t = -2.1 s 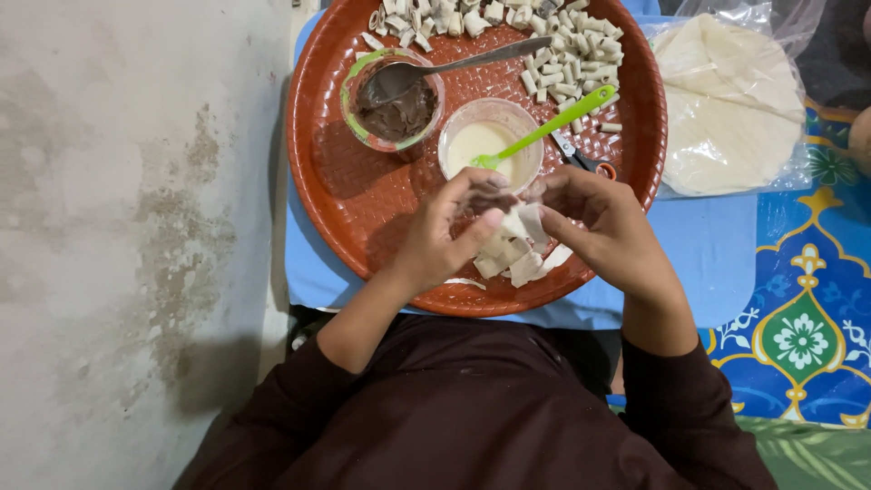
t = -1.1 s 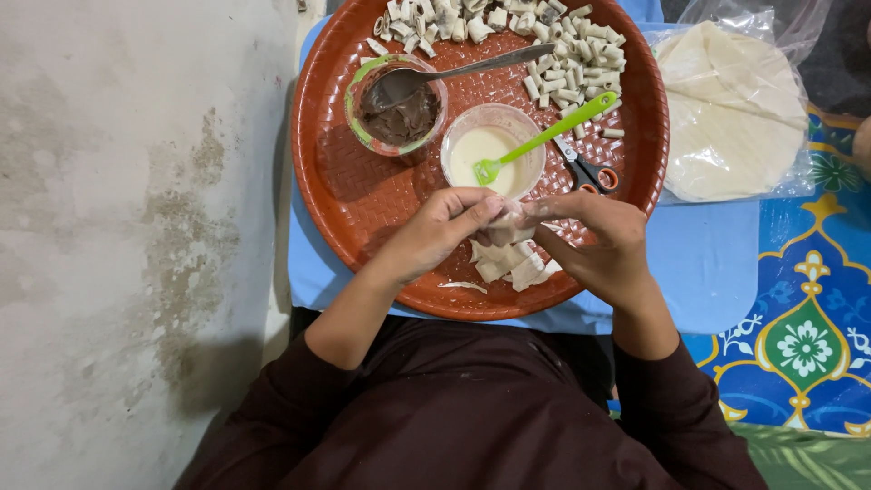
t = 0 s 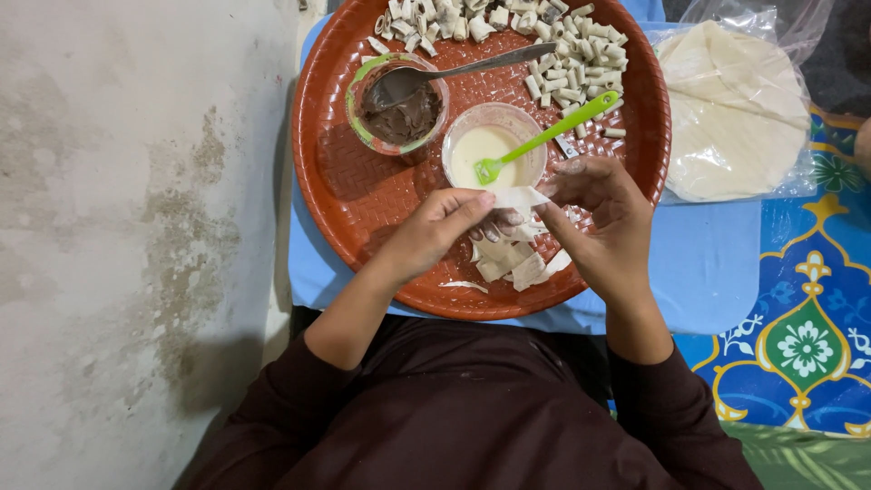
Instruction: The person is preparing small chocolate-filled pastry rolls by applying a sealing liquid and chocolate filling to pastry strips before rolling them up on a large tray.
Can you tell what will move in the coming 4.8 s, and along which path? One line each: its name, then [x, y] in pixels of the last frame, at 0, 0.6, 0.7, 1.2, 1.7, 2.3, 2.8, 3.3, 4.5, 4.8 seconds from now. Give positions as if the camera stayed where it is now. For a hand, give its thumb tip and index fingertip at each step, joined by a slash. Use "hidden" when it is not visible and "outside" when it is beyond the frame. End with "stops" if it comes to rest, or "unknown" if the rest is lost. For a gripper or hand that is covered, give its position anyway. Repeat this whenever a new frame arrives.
white pastry strip: [516, 199] [519, 219] [516, 223] [467, 207] [442, 185] [437, 177] [441, 173] [447, 170] [467, 183] [465, 182]
metal spoon: [456, 71] [456, 71] [456, 71] [456, 71] [450, 80] [440, 66] [430, 63] [446, 51] [552, 154] [552, 161]
left hand: [494, 199]/[513, 218] [498, 213]/[512, 222] [503, 229]/[511, 234] [458, 212]/[466, 208] [431, 184]/[440, 177] [424, 173]/[434, 163] [430, 172]/[439, 164] [439, 180]/[450, 167] [466, 194]/[460, 176] [465, 197]/[461, 174]
right hand: [537, 201]/[563, 171] [529, 206]/[549, 171] [522, 211]/[534, 178] [511, 105]/[512, 64] [456, 80]/[460, 78] [437, 52]/[434, 57] [430, 10]/[430, 21] outside [632, 142]/[621, 137] [626, 148]/[623, 138]

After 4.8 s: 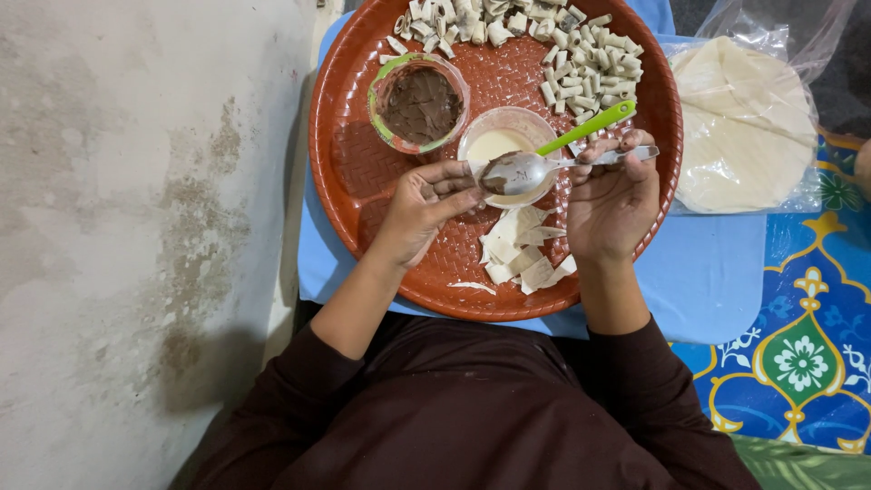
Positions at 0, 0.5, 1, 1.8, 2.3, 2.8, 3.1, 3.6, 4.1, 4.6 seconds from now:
metal spoon: [565, 163] [561, 166] [562, 172] [493, 69] [475, 79] stops
left hand: [478, 194]/[474, 171] [455, 179]/[467, 164] [457, 176]/[465, 173] [458, 181]/[464, 174] [455, 177]/[461, 170] [461, 179]/[465, 180] [465, 177]/[466, 176] [469, 184]/[457, 170] [477, 191]/[467, 180] [488, 197]/[468, 179]
right hand: [640, 154]/[636, 144] [630, 158]/[631, 146] [630, 159]/[632, 147] [560, 63]/[568, 61] [547, 134]/[595, 90] [496, 184]/[500, 193] [502, 185]/[505, 193] [498, 191]/[503, 194] [500, 183]/[510, 185] [496, 182]/[509, 186]

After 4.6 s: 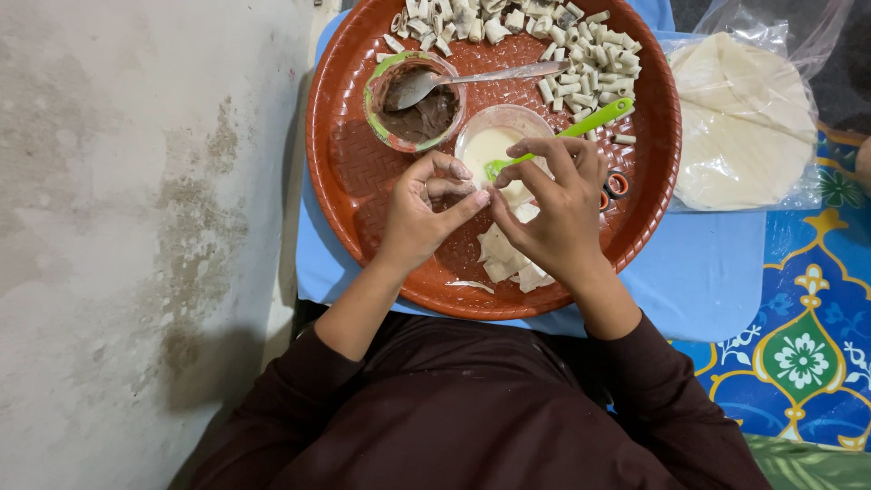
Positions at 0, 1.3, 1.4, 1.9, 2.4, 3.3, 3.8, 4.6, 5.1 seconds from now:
left hand: [485, 196]/[466, 177] [468, 186]/[462, 173] stops
right hand: [493, 180]/[506, 185] [495, 189]/[496, 195] [495, 188]/[497, 196] [496, 193]/[496, 200] [494, 196]/[495, 198] [489, 189]/[494, 193] [488, 187]/[494, 193] [488, 184]/[494, 191] [488, 184]/[495, 186]

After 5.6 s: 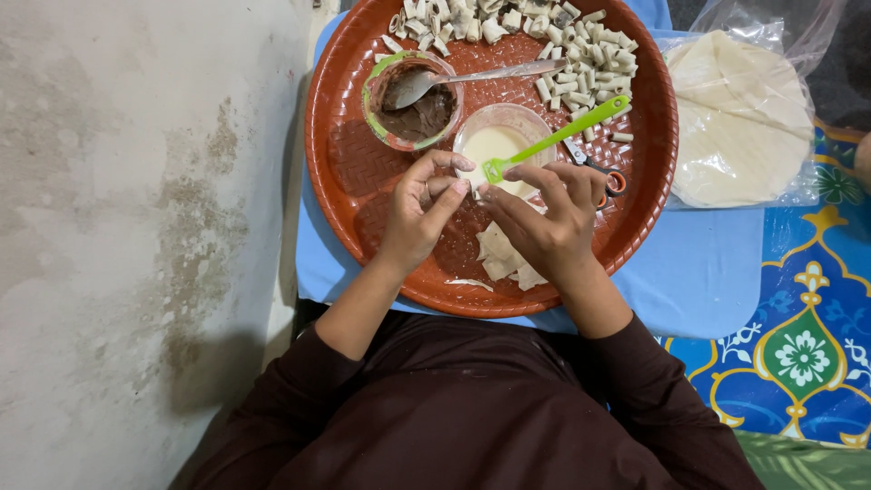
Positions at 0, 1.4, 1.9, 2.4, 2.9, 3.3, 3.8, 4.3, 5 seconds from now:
white pastry strip: [475, 184] [475, 185] [475, 182] [478, 184] [486, 193] [487, 191] [489, 202] [484, 200] [478, 205]
left hand: [464, 186]/[469, 170] [469, 187]/[474, 167] [478, 193]/[471, 169] [481, 198]/[471, 167] [477, 205]/[476, 169] [473, 198]/[467, 165] [479, 205]/[472, 156] [473, 195]/[466, 154] [489, 204]/[478, 201]
right hand: [486, 187]/[491, 191] [485, 187]/[492, 190] [488, 182]/[492, 188] [501, 188]/[521, 149] [497, 193]/[532, 139] [496, 187]/[506, 162] [479, 209]/[482, 189] [480, 207]/[486, 184] [482, 206]/[488, 184]

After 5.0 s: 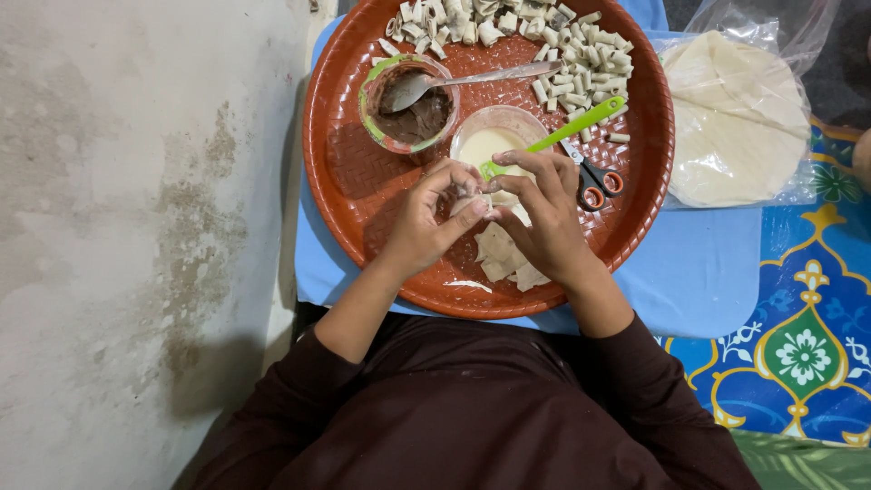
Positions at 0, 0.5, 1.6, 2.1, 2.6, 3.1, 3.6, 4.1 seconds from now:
white pastry strip: [476, 206] [482, 203] [478, 204] [487, 207] [488, 206] [485, 198] [481, 186] [479, 186]
left hand: [487, 205]/[476, 202] [481, 206]/[467, 199] [479, 204]/[468, 180] [481, 208]/[469, 187] [480, 205]/[480, 203] [484, 201]/[479, 198] [485, 186]/[480, 186] [493, 190]/[487, 182]
right hand: [480, 207]/[486, 185] [479, 210]/[486, 185] [479, 212]/[486, 189] [478, 212]/[486, 190] [479, 212]/[487, 189] [479, 205]/[491, 183] [562, 150]/[607, 120] [523, 177]/[541, 163]

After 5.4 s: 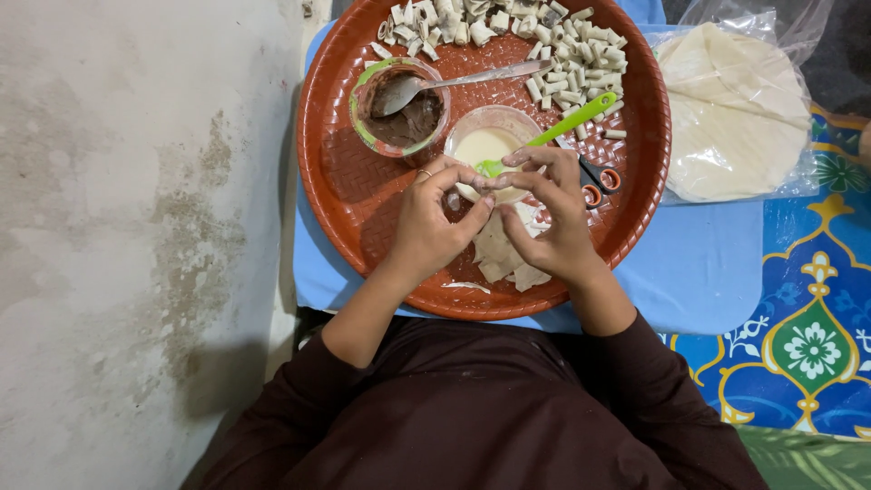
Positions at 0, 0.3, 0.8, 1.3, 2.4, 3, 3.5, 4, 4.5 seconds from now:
white pastry strip: [471, 192] [470, 192] [467, 190] [461, 183] [455, 187] [456, 187] [453, 184] [454, 185] [454, 177]
green pastry brush: [547, 135] [547, 135] [547, 135] [544, 127] [556, 155] [552, 158] [556, 156] [561, 154] [563, 153]
left hand: [490, 202]/[488, 195] [490, 200]/[483, 194] [483, 199]/[478, 195] [467, 192]/[463, 185] [454, 190]/[454, 194] [454, 190]/[453, 193] [452, 189]/[453, 193] [451, 190]/[451, 194] [453, 180]/[454, 181]
right hand: [498, 197]/[492, 182] [521, 189]/[490, 177] [537, 183]/[494, 187] [558, 162]/[631, 93] [596, 131]/[597, 123] [596, 131]/[596, 123] [608, 130]/[608, 120] [606, 130]/[606, 122] [590, 126]/[625, 104]

